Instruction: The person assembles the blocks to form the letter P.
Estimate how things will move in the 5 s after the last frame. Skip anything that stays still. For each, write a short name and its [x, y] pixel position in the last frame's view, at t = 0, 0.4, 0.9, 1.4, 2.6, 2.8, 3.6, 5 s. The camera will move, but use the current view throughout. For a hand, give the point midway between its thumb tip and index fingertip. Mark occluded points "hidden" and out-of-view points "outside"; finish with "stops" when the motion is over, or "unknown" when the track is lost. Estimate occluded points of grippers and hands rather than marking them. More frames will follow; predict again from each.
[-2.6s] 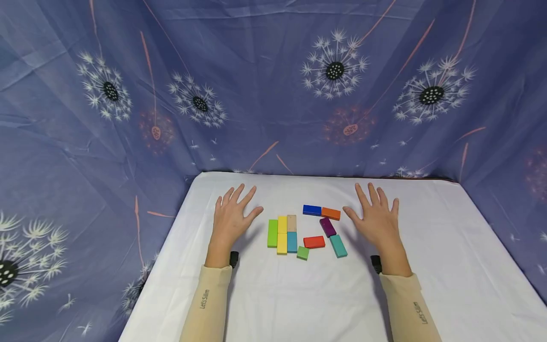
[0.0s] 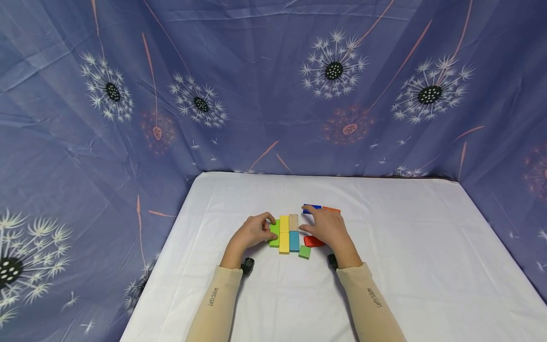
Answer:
natural wood block: [293, 222] [293, 222] [296, 223] [298, 222] [285, 206] [283, 206] [278, 209] [277, 212]
right hand: [302, 219] [300, 222] [299, 226] [301, 224] [289, 208] [286, 208] [280, 211] [286, 217]

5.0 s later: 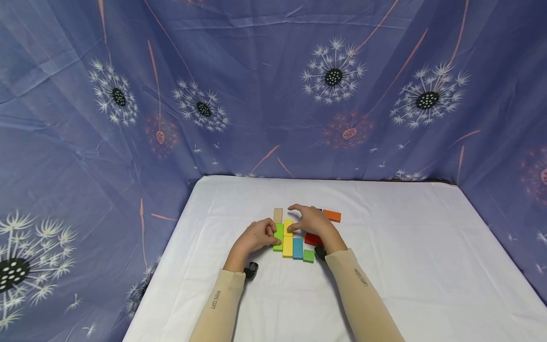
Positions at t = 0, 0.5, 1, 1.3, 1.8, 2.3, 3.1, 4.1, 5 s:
yellow block: [288, 227] [288, 227] [288, 227] [289, 226] [289, 226] [290, 224] [290, 217] [287, 200] [282, 200]
right hand: [287, 221] [289, 228] [290, 228] [290, 229] [291, 228] [292, 227] [292, 220] [289, 201] [283, 200]

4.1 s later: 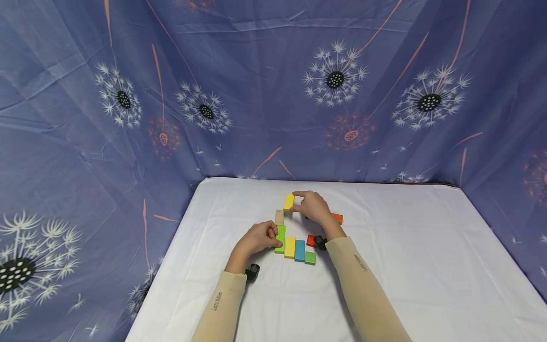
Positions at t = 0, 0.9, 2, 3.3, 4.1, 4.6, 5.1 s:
left hand: [279, 244] [279, 243] [283, 241] [279, 238] [279, 234] [278, 231] [280, 229]
right hand: [291, 203] [285, 202] [283, 202] [292, 205] [294, 247] [294, 252] [292, 253]

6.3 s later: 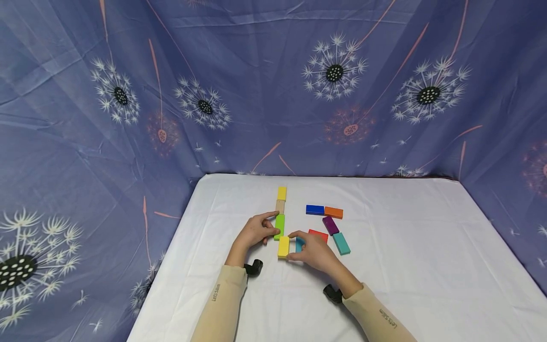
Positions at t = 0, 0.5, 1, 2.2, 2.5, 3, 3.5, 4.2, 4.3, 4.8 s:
light blue block: [299, 245] [299, 245] [299, 245] [299, 245] [299, 245] [299, 245] [300, 245] [290, 251] [288, 257] [282, 267]
right hand: [287, 250] [284, 254] [284, 254] [302, 241] [304, 245] [304, 247] [303, 248] [293, 255] [291, 259] [285, 271]

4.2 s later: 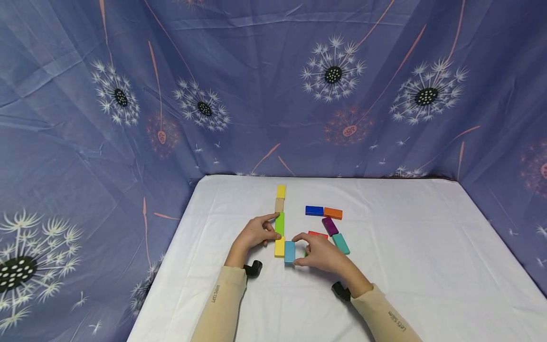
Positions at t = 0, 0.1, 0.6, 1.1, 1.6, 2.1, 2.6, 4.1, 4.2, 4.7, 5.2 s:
light blue block: [290, 252] [287, 257] [281, 268] stops
right hand: [292, 256] [291, 260] [284, 272] [284, 272] [283, 268] [282, 263] [289, 244] [326, 207] [325, 206] [323, 206] [321, 210]

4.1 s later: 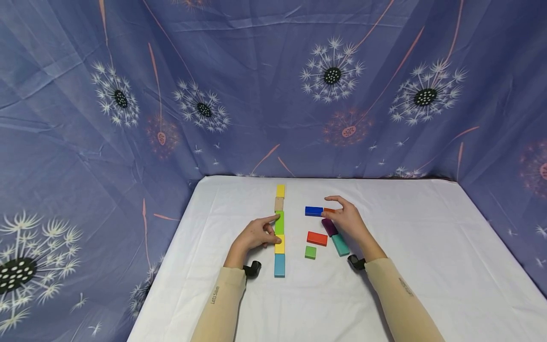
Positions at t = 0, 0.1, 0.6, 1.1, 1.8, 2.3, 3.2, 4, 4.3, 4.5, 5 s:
dark blue block: [314, 211] [314, 211] [314, 211] [314, 211] [314, 211] [315, 209] [312, 197] [305, 188] [302, 188] [300, 189] [297, 193]
right hand: [325, 207] [324, 207] [322, 207] [321, 211] [320, 212] [321, 211] [318, 199] [310, 188] [306, 188] [305, 189] [302, 192]

